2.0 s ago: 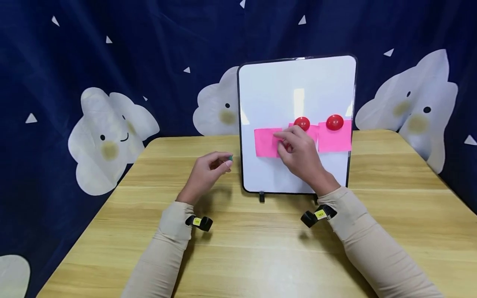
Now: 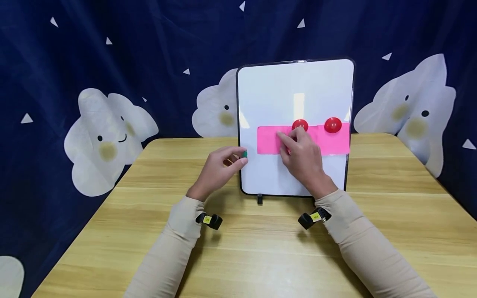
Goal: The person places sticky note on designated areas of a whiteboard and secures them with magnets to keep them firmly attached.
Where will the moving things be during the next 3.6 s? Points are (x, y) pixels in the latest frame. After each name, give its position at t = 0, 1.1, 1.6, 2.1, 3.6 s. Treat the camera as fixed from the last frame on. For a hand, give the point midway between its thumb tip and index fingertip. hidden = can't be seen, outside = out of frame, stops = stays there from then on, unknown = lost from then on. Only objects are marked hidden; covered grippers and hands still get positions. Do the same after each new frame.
green round magnet: (244, 155) (255, 131) (259, 128) (265, 124) (270, 126)
left hand: (245, 155) (257, 130) (261, 127) (266, 124) (271, 127)

